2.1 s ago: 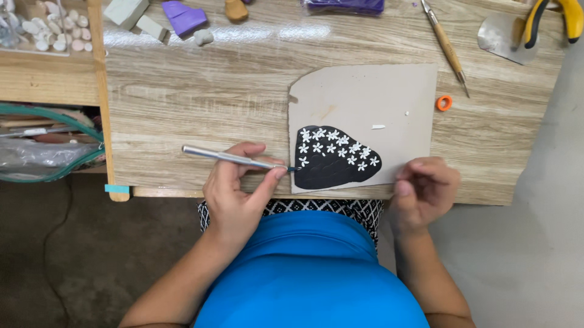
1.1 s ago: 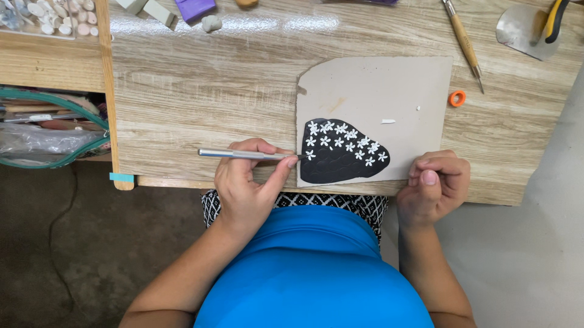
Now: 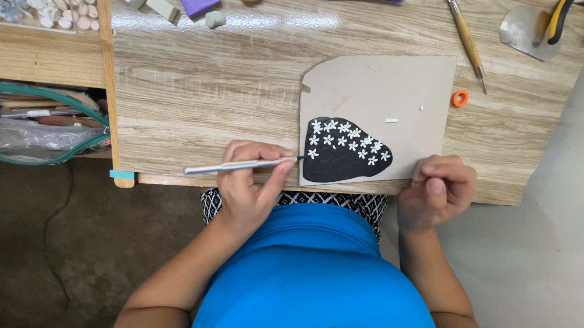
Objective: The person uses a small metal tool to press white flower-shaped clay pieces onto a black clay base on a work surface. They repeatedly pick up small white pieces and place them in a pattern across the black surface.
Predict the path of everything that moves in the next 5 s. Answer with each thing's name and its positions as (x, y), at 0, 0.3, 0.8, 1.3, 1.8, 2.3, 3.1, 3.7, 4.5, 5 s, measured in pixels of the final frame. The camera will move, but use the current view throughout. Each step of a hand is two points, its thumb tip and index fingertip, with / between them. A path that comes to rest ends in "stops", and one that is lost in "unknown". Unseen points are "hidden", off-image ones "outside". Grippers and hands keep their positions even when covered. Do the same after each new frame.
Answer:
silver craft knife: (246, 165) (313, 230) (368, 209) (426, 169) (393, 180) (392, 180) (424, 136) (430, 128) (433, 146) (416, 149)
left hand: (292, 159)/(278, 159) (335, 198)/(333, 188) (332, 192)/(338, 177) (295, 136)/(308, 123) stops
right hand: (433, 178)/(425, 173) (327, 238)/(341, 228) (354, 225)/(361, 229) (415, 155)/(433, 167) (385, 165)/(394, 182) (384, 163)/(391, 180) (400, 124)/(401, 121) (405, 117)/(407, 114) (409, 140)/(408, 120) (407, 138)/(397, 123)

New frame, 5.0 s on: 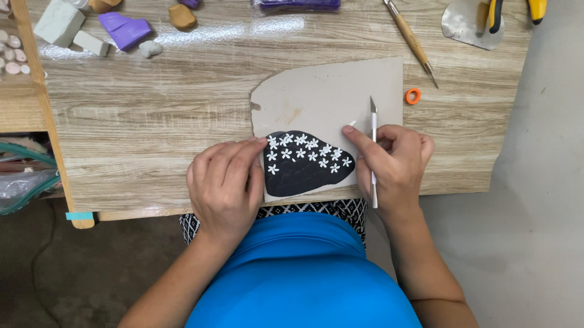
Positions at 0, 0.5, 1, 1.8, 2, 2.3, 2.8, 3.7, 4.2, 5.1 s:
silver craft knife: (374, 153) (378, 177) (395, 178) (381, 177) (381, 177) (376, 179) (375, 178) (320, 228) (313, 219) (308, 220)
right hand: (364, 143)/(352, 130) (358, 163)/(374, 162) (371, 160)/(382, 167) (361, 163)/(370, 168) (362, 162)/(370, 168) (361, 162)/(368, 170) (361, 163)/(367, 170) (300, 205)/(311, 214) (306, 195)/(321, 211) (297, 197)/(305, 211)

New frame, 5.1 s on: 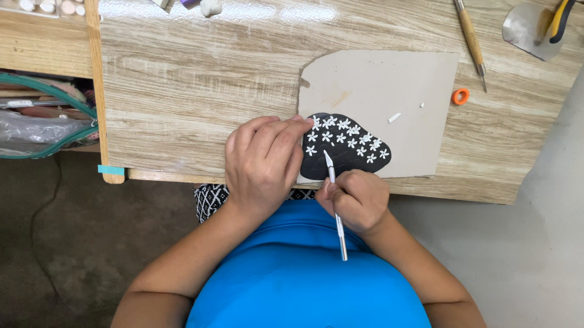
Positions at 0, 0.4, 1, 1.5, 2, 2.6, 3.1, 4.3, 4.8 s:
silver craft knife: (336, 206) (419, 177) (414, 175) (414, 174) (410, 174) (403, 177) (388, 170) (390, 170) (422, 169)
right hand: (328, 182)/(334, 197) (393, 166)/(411, 171) (397, 156)/(407, 168) (397, 155)/(408, 167) (396, 156)/(406, 168) (380, 179)/(386, 172) (384, 175)/(395, 173) (380, 173)/(390, 173) (398, 156)/(423, 160)

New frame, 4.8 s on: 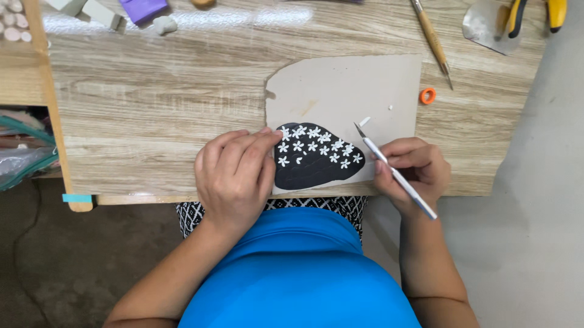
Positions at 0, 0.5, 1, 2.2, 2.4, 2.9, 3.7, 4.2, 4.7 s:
silver craft knife: (395, 172) (394, 176) (392, 175) (402, 179) (386, 157) (359, 111) (341, 113) stops
right hand: (371, 161)/(396, 163) (372, 161)/(385, 170) (374, 160)/(383, 170) (377, 168)/(392, 166) (357, 157)/(367, 143) (330, 134)/(327, 120) (323, 135)/(334, 115) (322, 134)/(333, 115) (330, 132)/(338, 115)

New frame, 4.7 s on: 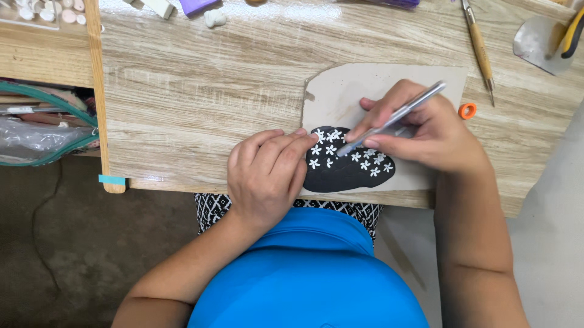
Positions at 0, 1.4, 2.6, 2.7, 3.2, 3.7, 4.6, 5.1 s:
silver craft knife: (387, 122) (417, 188) (363, 228) (342, 229) (281, 218) (278, 206) stops
left hand: (299, 146)/(314, 138) (296, 145)/(315, 137) (327, 201)/(336, 197) (335, 215)/(341, 207) (313, 198)/(314, 198) (311, 192)/(309, 195) stops
right hand: (369, 140)/(381, 124) (402, 171)/(411, 181) (345, 218)/(357, 224) (329, 214)/(340, 227) (339, 224)/(346, 218) (352, 220)/(355, 214) (349, 218)/(351, 211) (346, 217)/(350, 210)

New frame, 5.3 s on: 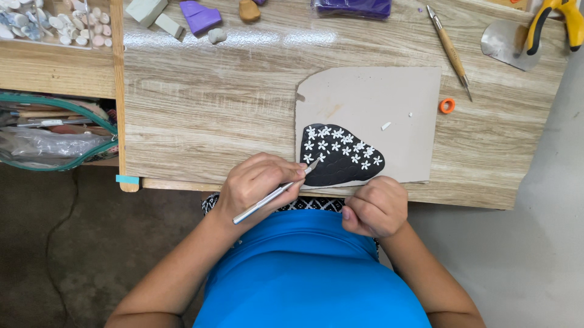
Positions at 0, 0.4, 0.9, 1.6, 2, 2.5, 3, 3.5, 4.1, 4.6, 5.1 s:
silver craft knife: (276, 192) (314, 222) (406, 191) (401, 182) (400, 181) (401, 181) (410, 191) (330, 222) (284, 119) stops
left hand: (303, 176)/(302, 179) (332, 200)/(327, 197) (306, 175)/(308, 168) (292, 153)/(297, 149) (292, 154)/(297, 149) (293, 153)/(298, 148) (302, 164)/(304, 159) (326, 192)/(332, 193) (310, 142)/(297, 116) (313, 138)/(302, 117) (313, 138)/(302, 128)
right hand: (341, 209)/(345, 204) (319, 223)/(309, 229) (385, 196)/(399, 210) (391, 172)/(399, 181) (391, 171)/(399, 182) (393, 170)/(399, 180) (395, 177)/(408, 183) (333, 226)/(337, 219) (417, 178)/(414, 169) (409, 177)/(402, 177) (407, 177)/(401, 180)

